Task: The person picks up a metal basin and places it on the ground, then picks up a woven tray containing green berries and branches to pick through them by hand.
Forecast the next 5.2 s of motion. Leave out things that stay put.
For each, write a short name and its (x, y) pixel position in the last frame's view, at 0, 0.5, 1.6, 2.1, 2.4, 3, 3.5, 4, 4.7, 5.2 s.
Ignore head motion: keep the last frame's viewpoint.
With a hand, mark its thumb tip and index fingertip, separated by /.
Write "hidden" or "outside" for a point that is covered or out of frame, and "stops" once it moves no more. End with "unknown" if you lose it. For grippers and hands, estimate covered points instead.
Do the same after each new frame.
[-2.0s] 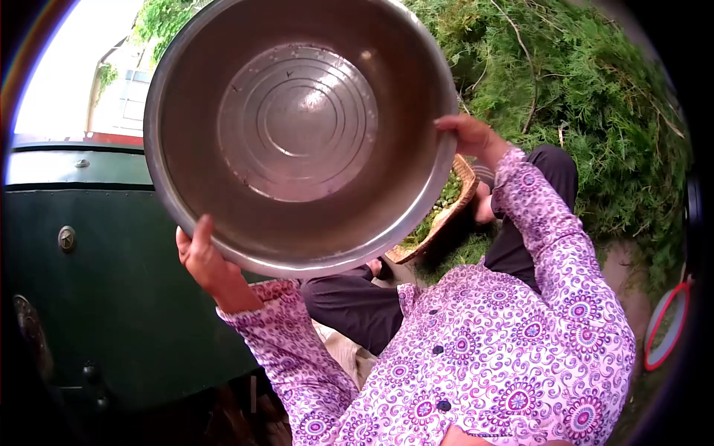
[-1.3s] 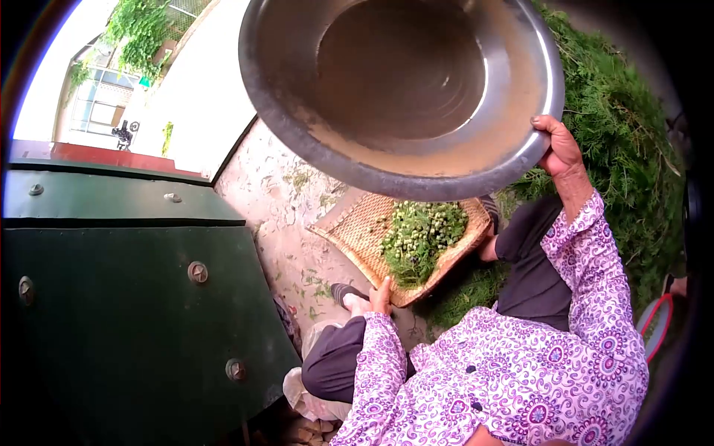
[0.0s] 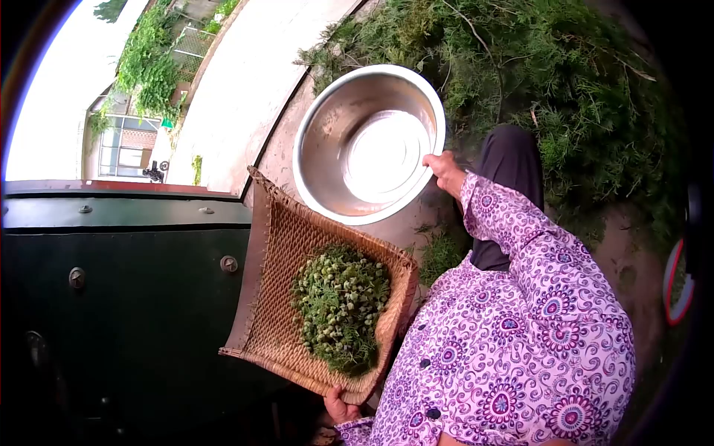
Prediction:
metal basin: (370, 145) (397, 156) (313, 193) stops
woven tray of green berries: (319, 290) (348, 243) (358, 232) stops
left hand: (339, 387)/(333, 374) (360, 330)/(355, 319) (363, 289)/(359, 287) (305, 296)/(292, 291) (336, 257)/(337, 248) (293, 250)/(299, 242) (270, 249)/(278, 241) (284, 245)/(291, 238) (339, 248)/(347, 235) (347, 253)/(338, 235)
right hand: (422, 160)/(424, 159) (429, 204)/(434, 207) (375, 289)/(365, 287) (382, 235)/(376, 235) (370, 227)/(368, 214) (411, 150)/(403, 128) (411, 217)/(407, 204) (386, 217)/(387, 213) (351, 248)/(348, 245) (350, 246)/(349, 242)

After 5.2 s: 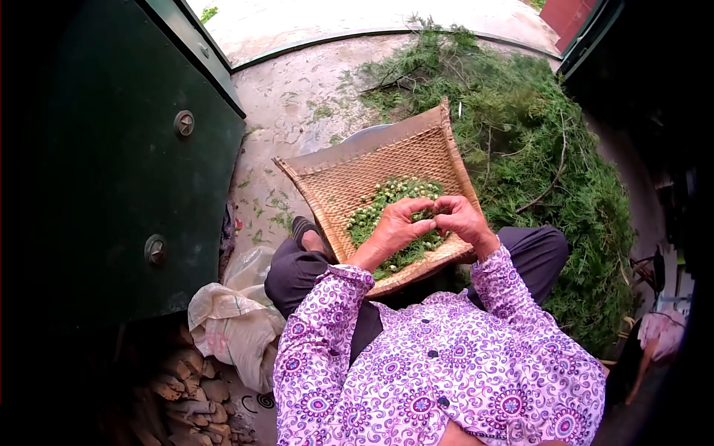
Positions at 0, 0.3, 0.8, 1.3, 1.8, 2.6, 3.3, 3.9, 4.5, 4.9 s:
green cypress sprig: (432, 215) (425, 212) (420, 211) (418, 212) (415, 211) (414, 218) (417, 229) hidden hidden hidden
left hand: (431, 223)/(433, 202) (422, 212)/(423, 202) (410, 200)/(413, 197) (411, 205)/(410, 201) (407, 200)/(411, 202) (408, 220)/(404, 217) (413, 221)/(411, 223) (385, 216)/(377, 203) (381, 202)/(373, 195) unknown
right hand: (434, 219)/(433, 214) (431, 211)/(426, 210) (436, 204)/(430, 200) (426, 205)/(423, 200) (424, 203)/(424, 196) (421, 208)/(420, 203) (419, 229)/(417, 227) (508, 199)/(512, 188) (412, 241)/(413, 242) (394, 260)/(398, 260)

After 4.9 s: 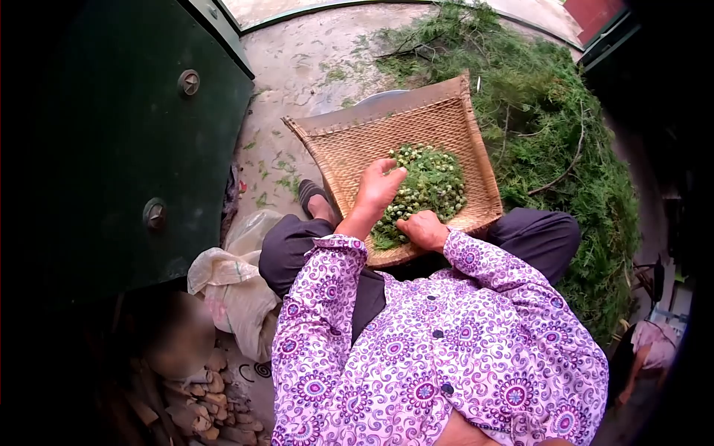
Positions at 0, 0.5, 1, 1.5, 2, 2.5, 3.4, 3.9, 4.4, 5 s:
right hand: (405, 229)/(409, 230) (389, 238)/(392, 238) (396, 215)/(397, 214) (402, 212)/(402, 213) (381, 207)/(384, 201) (420, 192)/(417, 194) (387, 215)/(390, 216) (388, 216)/(381, 217) (420, 196)/(415, 191) (425, 186)/(417, 180)

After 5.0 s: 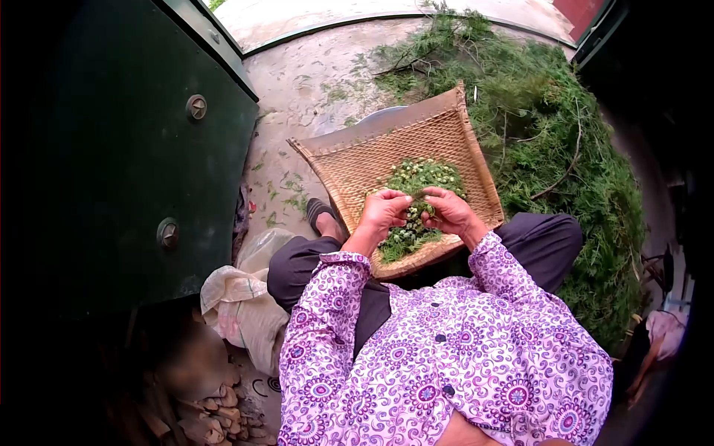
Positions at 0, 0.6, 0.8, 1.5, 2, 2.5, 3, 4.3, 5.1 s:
left hand: (409, 198)/(406, 197) (405, 194)/(401, 196) (401, 193)/(401, 194) (403, 202)/(400, 199) (409, 211)/(405, 205) (403, 215)/(397, 203) (405, 206)/(396, 195) (402, 196)/(392, 185) (404, 199)/(394, 189)
right hand: (426, 198)/(419, 192) (415, 199)/(412, 190) (422, 190)/(420, 184) (419, 194)/(419, 188) (417, 208)/(415, 203) (520, 188)/(521, 180) (429, 237)/(429, 227) (410, 191)/(408, 186) (448, 190)/(440, 182)

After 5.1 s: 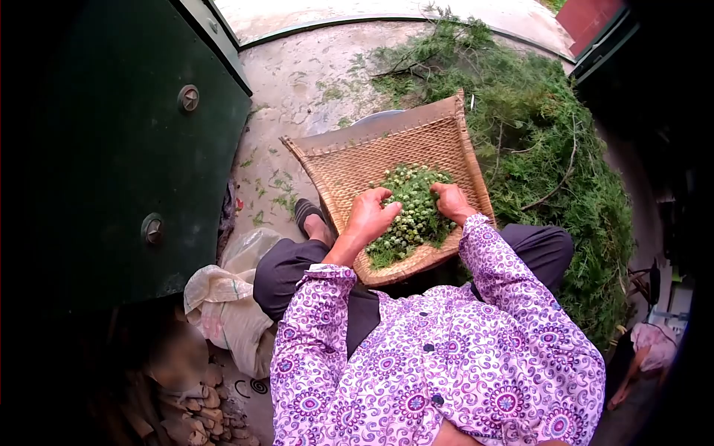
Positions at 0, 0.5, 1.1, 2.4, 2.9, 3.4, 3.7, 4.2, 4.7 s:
green cypress sprig: hidden hidden hidden hidden hidden hidden (434, 225) (427, 218) (423, 214)
left hand: (399, 206)/(388, 195) (399, 208)/(389, 196) (399, 211)/(390, 197) (401, 215)/(392, 201) (401, 215)/(392, 202) (402, 218)/(394, 203) (404, 217)/(396, 205) (415, 217)/(419, 207) (414, 219)/(413, 212)
right hand: (441, 198)/(433, 190) (456, 200)/(453, 196) (442, 205)/(438, 202) (438, 221)/(438, 214) (434, 207)/(435, 200) (428, 232)/(430, 222) (430, 221)/(429, 219) (435, 218)/(425, 211) (424, 221)/(419, 217)

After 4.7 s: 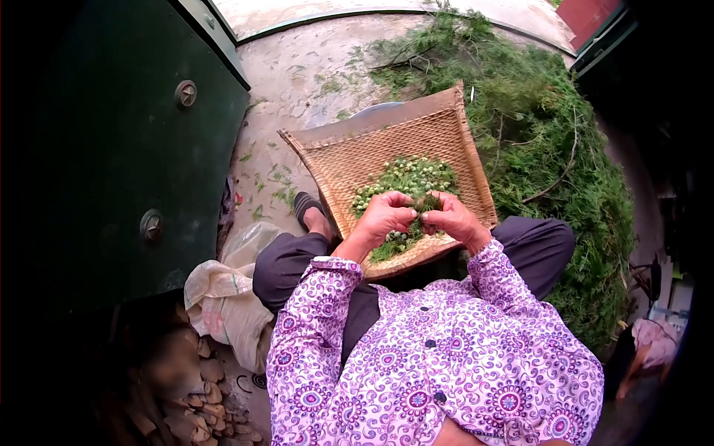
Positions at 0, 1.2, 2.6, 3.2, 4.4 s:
green cypress sprig: (424, 206) (514, 173) hidden hidden hidden
left hand: (415, 212)/(413, 205) (399, 200)/(401, 195) (366, 161)/(366, 157) stops
right hand: (424, 214)/(419, 209) (512, 161)/(509, 161) (407, 210)/(407, 189) (427, 196)/(430, 192) (397, 196)/(393, 193)

